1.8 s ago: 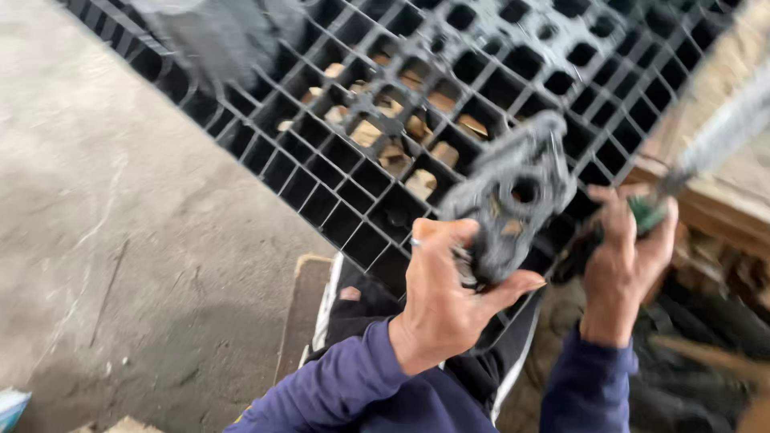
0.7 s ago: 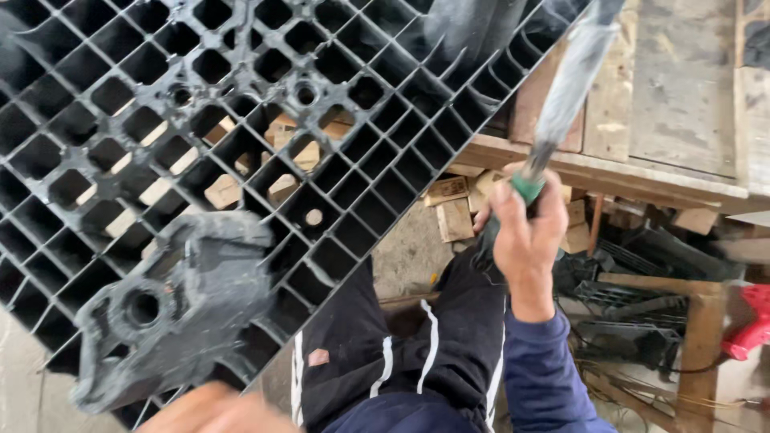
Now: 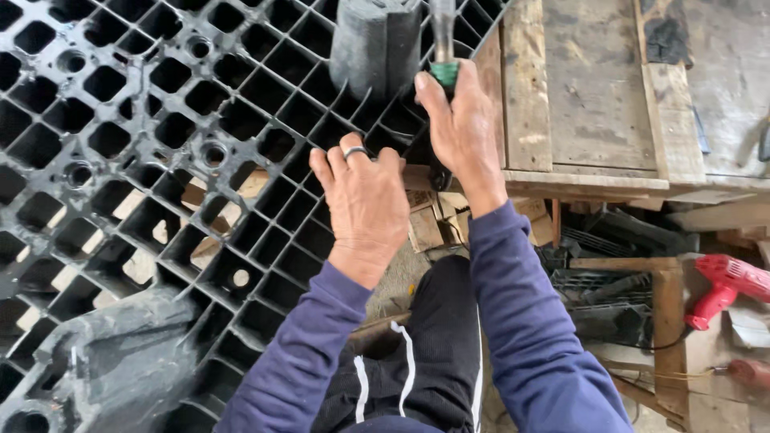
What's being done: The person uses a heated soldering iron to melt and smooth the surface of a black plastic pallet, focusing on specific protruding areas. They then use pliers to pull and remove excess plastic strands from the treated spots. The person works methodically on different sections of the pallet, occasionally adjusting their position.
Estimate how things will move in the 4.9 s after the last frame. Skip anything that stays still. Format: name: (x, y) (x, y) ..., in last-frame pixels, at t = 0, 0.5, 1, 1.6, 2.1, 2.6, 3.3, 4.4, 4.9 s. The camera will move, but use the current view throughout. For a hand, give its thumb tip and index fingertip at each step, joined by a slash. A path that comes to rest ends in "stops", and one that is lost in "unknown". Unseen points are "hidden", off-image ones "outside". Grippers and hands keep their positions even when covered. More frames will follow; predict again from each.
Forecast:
black plastic pallet: (156, 156) (246, 118) (260, 105) (376, 66) (478, 25) (475, 69) (481, 84) stops
soldering iron with green handle: (444, 51) (447, 145) (453, 145) (661, 226) (763, 162) outside outside outside outside
left hand: (398, 169)/(384, 172) (381, 240)/(367, 236) (346, 224)/(341, 214) (578, 187)/(580, 156) (683, 47)/(674, 39) (665, 73)/(652, 75) (659, 72)/(650, 73) (656, 76)/(647, 81) (660, 70)/(652, 72)
right hand: (425, 84)/(441, 82) (428, 170)/(448, 153) (435, 179)/(445, 165) (630, 258)/(629, 232) outside/(766, 179) outside outside outside outside

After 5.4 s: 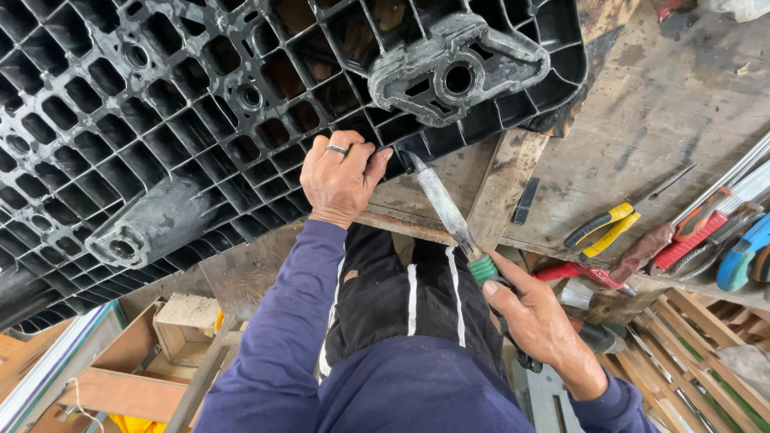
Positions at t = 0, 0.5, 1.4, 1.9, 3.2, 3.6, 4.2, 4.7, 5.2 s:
soldering iron with green handle: (470, 249) (479, 240) (471, 246) (461, 249) (445, 251) (480, 247) (455, 233) (445, 233) (465, 235)
left hand: (390, 148)/(368, 151) (389, 151)/(371, 152) (388, 154)/(368, 156) (387, 155)/(365, 161) (380, 155)/(360, 162) (369, 154)/(361, 156) (373, 154)/(363, 159) (371, 150)/(361, 152) (359, 131)/(357, 121)
right hand: (490, 288)/(486, 252) (497, 277)/(492, 239) (490, 282)/(480, 251) (479, 287)/(471, 254) (457, 288)/(447, 263) (487, 298)/(506, 264) (464, 288)/(491, 246) (449, 286)/(478, 257) (481, 292)/(504, 240)

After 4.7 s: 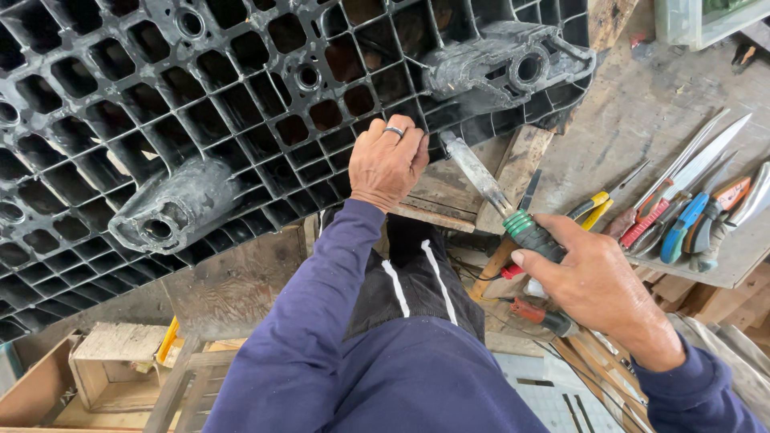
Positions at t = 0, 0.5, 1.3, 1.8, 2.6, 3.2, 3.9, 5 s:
soldering iron with green handle: (505, 208) (531, 206) (469, 253) (409, 234) (401, 227) (397, 224) (442, 247) (414, 224)
left hand: (424, 135)/(416, 137) (419, 114)/(418, 105) (421, 108)/(418, 99) (411, 135)/(410, 131) (412, 134)/(412, 128) (410, 134)/(411, 128) (418, 132)/(417, 128) (410, 129)/(409, 124)
right hand: (519, 256)/(535, 229) (554, 256)/(570, 207) (466, 295)/(467, 280) (379, 274)/(392, 259) (367, 261)/(384, 248) (362, 257)/(378, 244) (431, 280)/(417, 258) (409, 261)/(393, 241)

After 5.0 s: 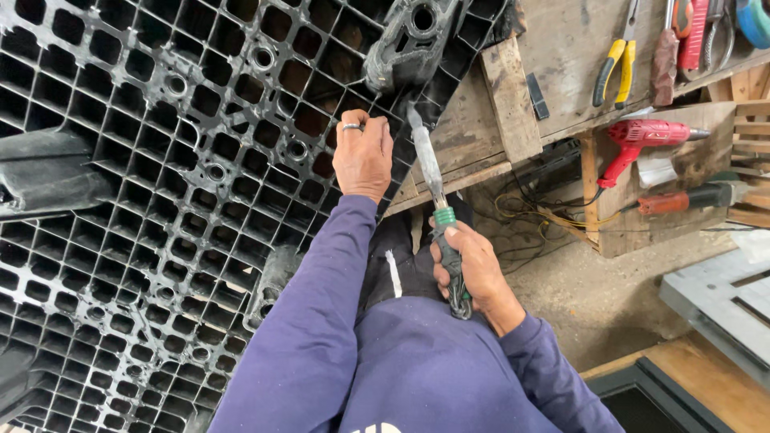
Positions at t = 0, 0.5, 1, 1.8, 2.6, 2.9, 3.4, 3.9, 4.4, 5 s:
soldering iron with green handle: (439, 200) (514, 186) (528, 143) (579, 109) (602, 105) (587, 105) (602, 104) (582, 119) (623, 129) (565, 183)
small crumpled gray rag: hidden hidden hidden hidden (453, 165) (456, 159) (454, 154) (459, 143) (458, 124) (449, 252)
left hand: (388, 128)/(384, 126) (393, 126)/(390, 127) (413, 124)/(407, 123) (445, 158)/(444, 155) (463, 158)/(440, 151) (470, 159)/(447, 147) (471, 152)/(442, 144) (473, 149)/(454, 129) (468, 129)/(455, 136) (437, 257)/(435, 250)
right hand: (452, 233)/(433, 224) (521, 238)/(536, 185) (575, 186)/(547, 136) (645, 107)/(602, 102) (672, 129)/(628, 88) (676, 110)/(606, 106) (698, 120)/(628, 96) (662, 140)/(608, 113) (688, 171)/(657, 115) (613, 227)/(593, 204)

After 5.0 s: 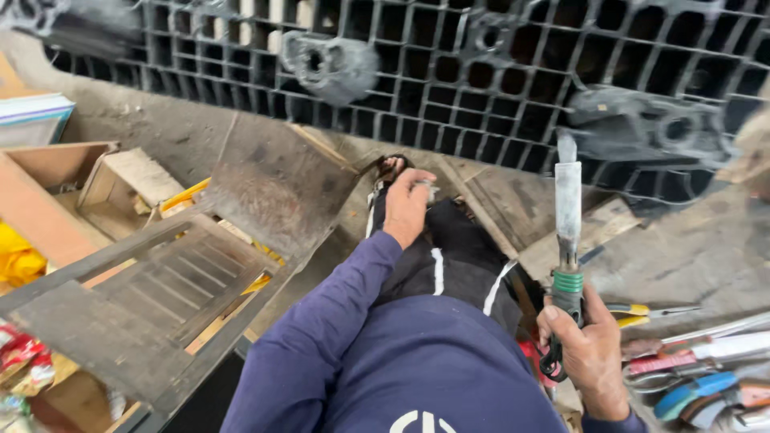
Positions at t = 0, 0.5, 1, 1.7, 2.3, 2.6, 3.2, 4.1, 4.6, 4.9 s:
soldering iron with green handle: (568, 259) (413, 222) (395, 208) (591, 286) (696, 368) (706, 378) (447, 227) (367, 182) (371, 169) (360, 160)
yellow-handled needle-nose pliers: (638, 314) (638, 314) (638, 314) (638, 314) (646, 322) (639, 328) (397, 199) (306, 173) (291, 158) (281, 144)
small crumpled gray rag: (427, 190) (333, 132) (287, 110) (553, 259) (687, 282) stops
left hand: (428, 179)/(431, 175) (292, 100)/(322, 110) (295, 94)/(289, 95) (571, 278)/(573, 263) (647, 330)/(655, 308) (632, 330)/(629, 317) (401, 222)/(407, 206) (277, 177)/(300, 170) (262, 168)/(278, 165) (249, 145)/(263, 151)
right hand: (547, 306)/(551, 286) (397, 262)/(418, 232) (367, 243)/(395, 221) (558, 295)/(569, 286) (670, 367)/(668, 363) (666, 374)/(670, 364) (440, 263)/(452, 230) (355, 214)/(370, 185) (365, 204)/(377, 173) (355, 195)/(366, 163)

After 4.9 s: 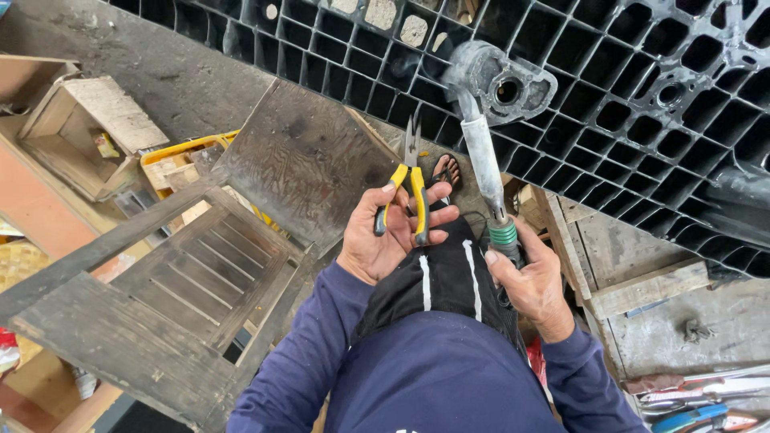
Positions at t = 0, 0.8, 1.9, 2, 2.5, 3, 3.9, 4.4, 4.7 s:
soldering iron with green handle: (498, 213) (485, 206) (465, 224) (462, 222) (464, 223) (462, 222) (458, 223) (459, 220) (464, 216)
yellow-handled needle-nose pliers: (408, 176) (408, 152) (406, 176) (406, 175) (405, 179) (389, 153) (416, 59) (414, 58) (418, 52)
left hand: (389, 184)/(412, 198) (400, 142)/(401, 159) (393, 177)/(403, 195) (393, 178)/(403, 196) (393, 184)/(404, 200) (394, 184)/(391, 161) (425, 118)/(409, 72) (424, 118)/(405, 74) (426, 113)/(403, 79)
right hand: (490, 254)/(499, 216) (468, 243)/(481, 211) (472, 260)/(472, 234) (469, 258)/(468, 233) (469, 256)/(469, 232) (466, 257)/(465, 231) (463, 256)/(461, 231) (464, 252)/(461, 227) (469, 248)/(467, 223)

